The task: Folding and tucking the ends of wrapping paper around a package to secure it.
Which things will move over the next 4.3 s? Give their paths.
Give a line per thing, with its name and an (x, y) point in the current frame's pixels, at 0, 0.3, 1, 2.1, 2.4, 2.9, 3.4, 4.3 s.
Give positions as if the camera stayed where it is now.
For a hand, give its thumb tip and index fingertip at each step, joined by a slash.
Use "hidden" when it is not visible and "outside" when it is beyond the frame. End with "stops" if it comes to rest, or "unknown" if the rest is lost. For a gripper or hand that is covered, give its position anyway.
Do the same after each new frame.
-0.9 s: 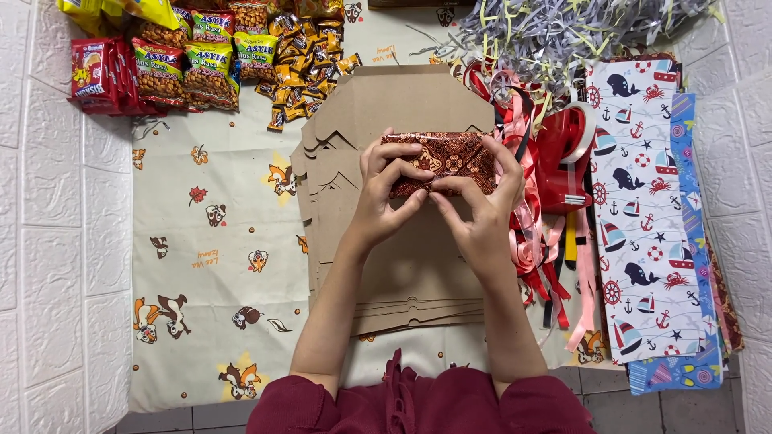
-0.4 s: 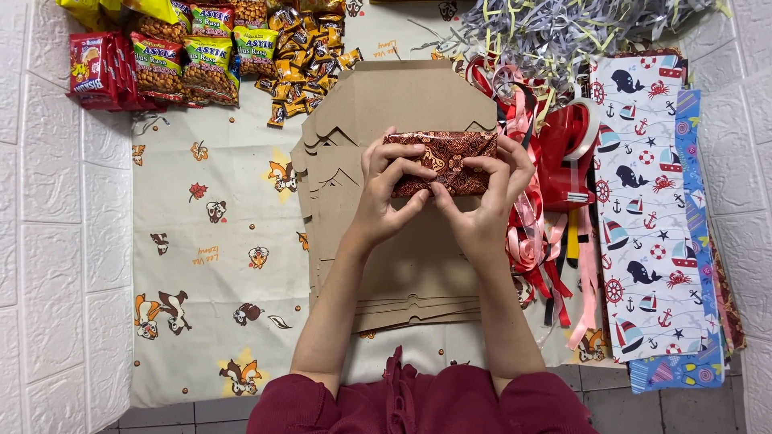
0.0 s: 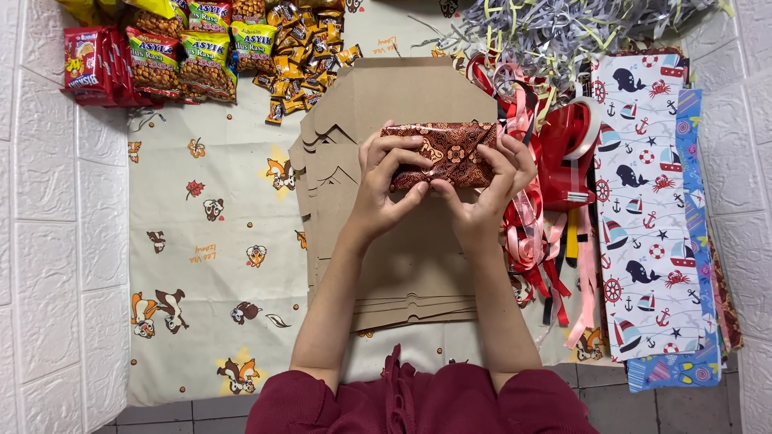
package wrapped in brown batik paper: (440, 156) (441, 152) (367, 150) (437, 182) (435, 191) (436, 198) (430, 215) (451, 217)
left hand: (432, 186)/(431, 166) (431, 185)/(432, 163) (353, 201)/(284, 143) (394, 217)/(376, 175) (404, 212)/(380, 168) (414, 232)/(418, 221) (383, 249)/(374, 189) (405, 234)/(405, 165)
right hand: (428, 179)/(479, 148) (427, 185)/(518, 148) (424, 221)/(415, 208) (445, 224)/(488, 148) (462, 217)/(499, 175) (448, 236)/(460, 215) (461, 240)/(450, 240) (431, 213)/(437, 193)

